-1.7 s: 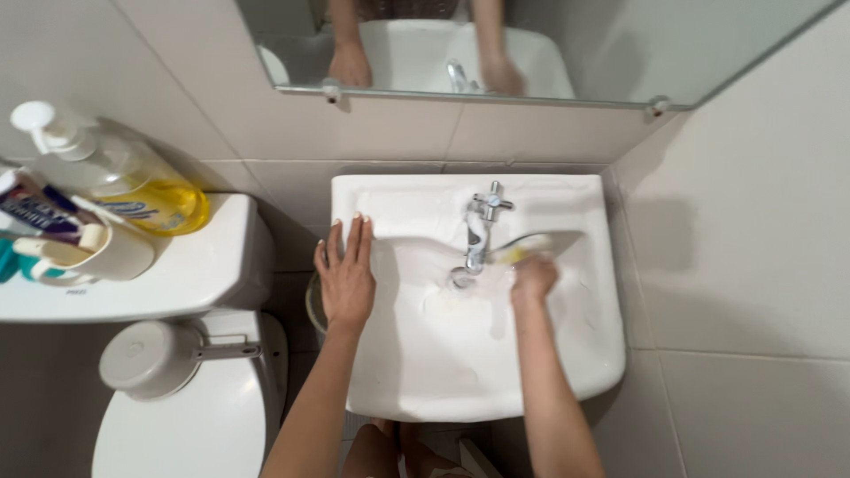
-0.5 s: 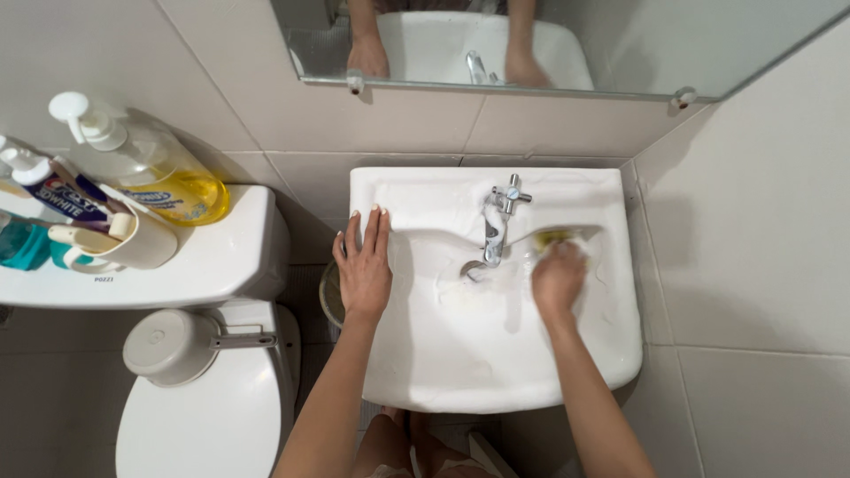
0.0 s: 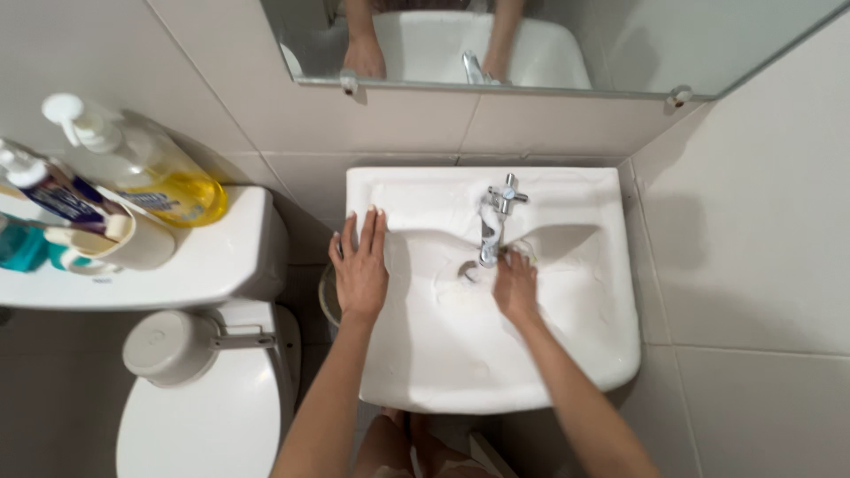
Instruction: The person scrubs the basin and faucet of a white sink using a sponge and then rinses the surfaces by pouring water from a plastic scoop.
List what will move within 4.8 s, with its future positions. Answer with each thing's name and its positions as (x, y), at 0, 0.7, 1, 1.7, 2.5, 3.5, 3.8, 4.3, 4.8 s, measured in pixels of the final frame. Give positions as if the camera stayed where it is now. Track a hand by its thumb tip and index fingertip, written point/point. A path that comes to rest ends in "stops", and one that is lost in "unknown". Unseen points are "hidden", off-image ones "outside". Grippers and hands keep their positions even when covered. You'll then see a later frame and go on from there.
yellow soapy sponge: (513, 252) (534, 253) (553, 248) (569, 250) (569, 247) (513, 258) (540, 248) (465, 273) (546, 242)
right hand: (512, 270)/(506, 253) (521, 277)/(515, 258) (545, 280)/(542, 253) (553, 278)/(551, 258) (555, 264)/(560, 246) (508, 273)/(502, 252) (533, 266)/(529, 248) (474, 279)/(455, 267) (535, 255)/(541, 242)

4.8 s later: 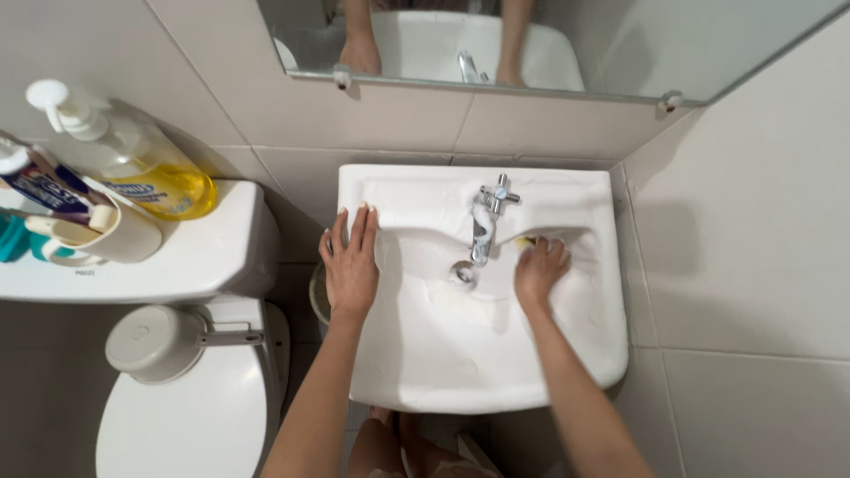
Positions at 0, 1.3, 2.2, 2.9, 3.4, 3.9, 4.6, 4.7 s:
yellow soapy sponge: (539, 243) (509, 234) (529, 254) (566, 226) (526, 241) (542, 243) (502, 256) (470, 273)
right hand: (528, 256)/(534, 243) (517, 231)/(528, 227) (508, 261)/(549, 241) (528, 244)/(547, 225) (527, 252)/(554, 238) (543, 247)/(557, 236) (505, 277)/(499, 252) (485, 291)/(477, 271)

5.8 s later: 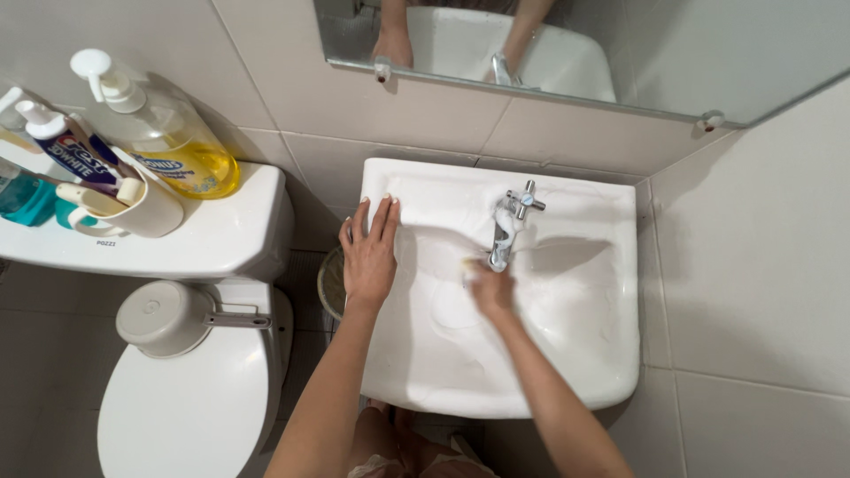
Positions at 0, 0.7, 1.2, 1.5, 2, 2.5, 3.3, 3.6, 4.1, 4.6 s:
yellow soapy sponge: (475, 270) (507, 302) (511, 296) (505, 306) (552, 270) (568, 278) (496, 335) (525, 332) (488, 318) (560, 333)
left hand: (376, 246)/(394, 201) (373, 247)/(393, 201) (375, 242)/(392, 199) (377, 240)/(393, 199) (374, 246)/(390, 199) (376, 241)/(394, 199) (370, 275)/(382, 235) stops
right hand: (476, 281)/(470, 258) (518, 319)/(503, 304) (523, 318)/(512, 306) (517, 327)/(508, 311) (558, 291)/(549, 280) (570, 297)/(568, 291) (490, 355)/(485, 340) (517, 351)/(510, 335) (487, 335)/(485, 329) (563, 342)/(556, 334)

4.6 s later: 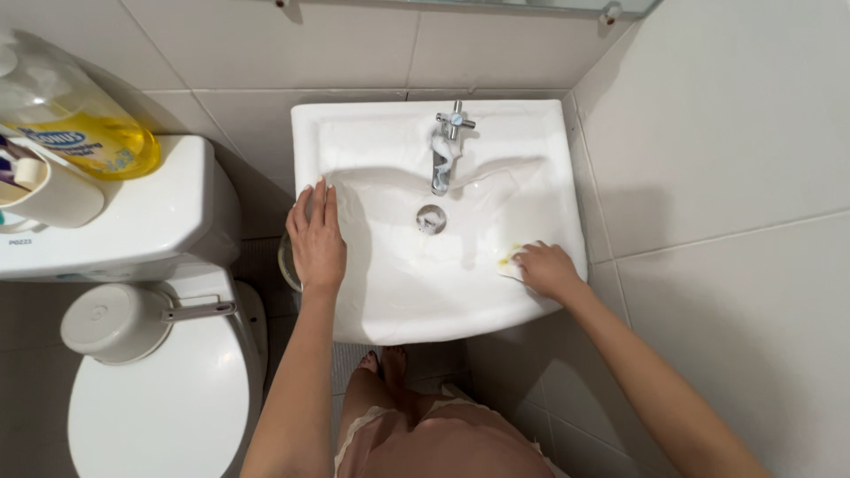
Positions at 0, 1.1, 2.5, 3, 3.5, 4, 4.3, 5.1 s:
yellow soapy sponge: (515, 262) (469, 285) (443, 249) (408, 254) (384, 284) (370, 265) (357, 267) (357, 282)
left hand: (325, 233)/(328, 189) (322, 231)/(328, 189) (320, 229)/(328, 190) (321, 232)/(330, 192) (320, 230)/(321, 186) (321, 217)/(304, 190) (321, 223)/(302, 201) (403, 293)/(370, 276)
right hand: (519, 269)/(512, 264) (467, 312)/(470, 315) (438, 257)/(443, 259) (412, 265)/(406, 260) (408, 292)/(394, 290) (389, 285)/(367, 275) (371, 281)/(360, 266) (447, 276)/(439, 267)

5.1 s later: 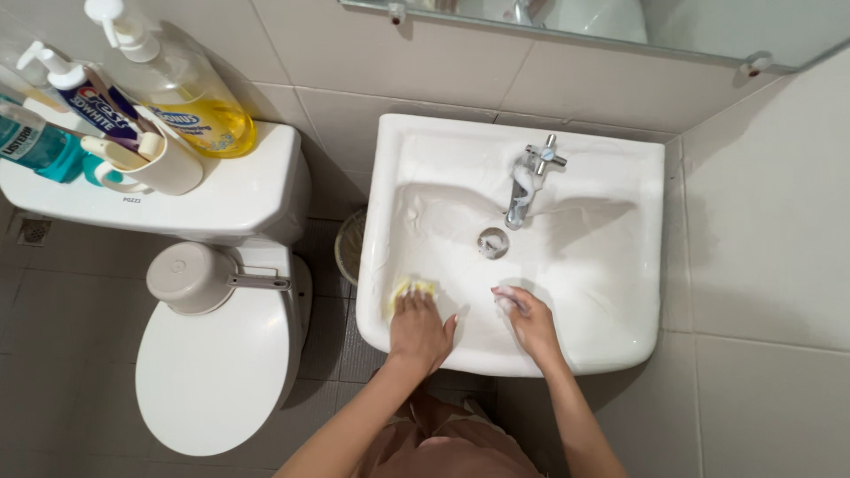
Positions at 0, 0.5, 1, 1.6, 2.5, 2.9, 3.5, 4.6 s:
yellow soapy sponge: (412, 295) (427, 312) (436, 319) (409, 279) (415, 249) (413, 261) (416, 268) (439, 213)
left hand: (456, 315)/(426, 290) (467, 326)/(436, 308) (411, 300)/(422, 271) (388, 223)/(370, 193) (386, 217)/(370, 185) (383, 214)/(366, 183) (384, 210)/(366, 178) (386, 207)/(375, 177)
right hand: (503, 304)/(495, 292) (509, 311)/(501, 301) (453, 323)/(437, 314) (429, 293)/(409, 279) (417, 268)/(413, 240) (413, 282)/(407, 255) (419, 269)/(414, 245) (447, 227)/(446, 208)

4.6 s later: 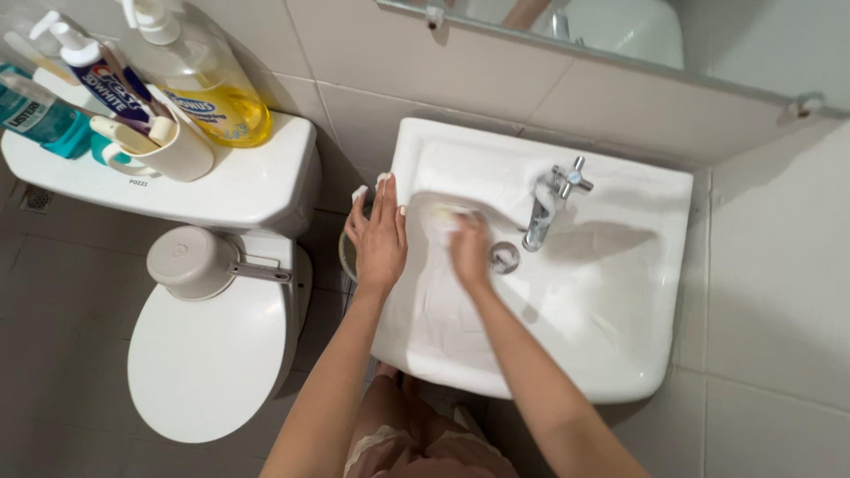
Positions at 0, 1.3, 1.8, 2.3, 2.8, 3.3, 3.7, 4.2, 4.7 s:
yellow soapy sponge: (453, 218) (478, 228) (497, 232) (510, 246) (501, 223) (432, 220) (428, 217) (462, 223) (455, 224)
right hand: (460, 233)/(460, 214) (481, 233)/(488, 224) (502, 240)/(526, 232) (551, 240)/(549, 239) (504, 222)/(531, 222) (434, 238)/(442, 219) (433, 234)/(438, 213) (456, 242)/(462, 213) (447, 234)/(464, 211)

